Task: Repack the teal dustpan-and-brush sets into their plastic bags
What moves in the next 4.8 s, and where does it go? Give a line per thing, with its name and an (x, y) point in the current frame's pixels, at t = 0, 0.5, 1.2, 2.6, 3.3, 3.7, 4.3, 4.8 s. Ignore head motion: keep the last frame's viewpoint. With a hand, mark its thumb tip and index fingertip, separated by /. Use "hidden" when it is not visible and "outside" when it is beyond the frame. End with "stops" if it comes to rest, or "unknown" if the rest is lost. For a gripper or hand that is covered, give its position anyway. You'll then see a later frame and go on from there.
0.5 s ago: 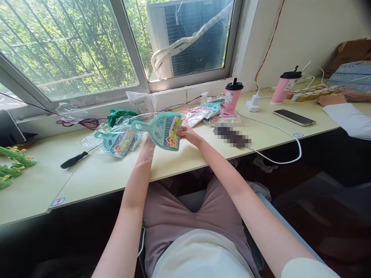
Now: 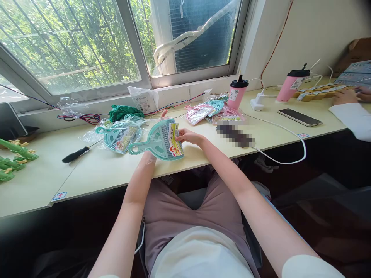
teal dustpan-and-brush set: (162, 141) (175, 115) (177, 111) (182, 110) (181, 113) stops
clear plastic bag: (151, 142) (168, 110) (172, 107) (180, 109) (180, 113) stops
right hand: (174, 141)/(172, 138) (181, 122)/(183, 119) (187, 116)/(185, 116) (187, 119)/(189, 117) (185, 121)/(188, 119) (187, 121)/(188, 119) stops

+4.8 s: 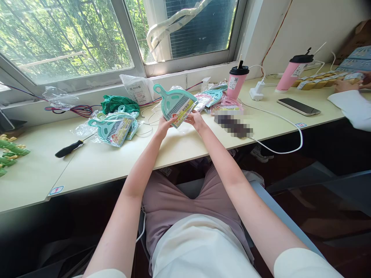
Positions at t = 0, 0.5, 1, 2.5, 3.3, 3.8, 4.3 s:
teal dustpan-and-brush set: (177, 104) (176, 104) (160, 107) (170, 115) (172, 114) (174, 116) (178, 108)
clear plastic bag: (176, 104) (176, 104) (160, 108) (170, 115) (172, 114) (174, 116) (178, 108)
left hand: (178, 118)/(174, 114) (178, 118)/(174, 114) (158, 118)/(157, 115) (167, 126)/(164, 122) (169, 126)/(168, 122) (168, 123)/(169, 119) (170, 114)/(170, 113)
right hand: (184, 114)/(186, 110) (183, 112)/(185, 110) (187, 111)/(181, 103) (185, 108)/(183, 111) (188, 109)/(188, 111) (185, 114)/(186, 115) (190, 111)/(189, 113)

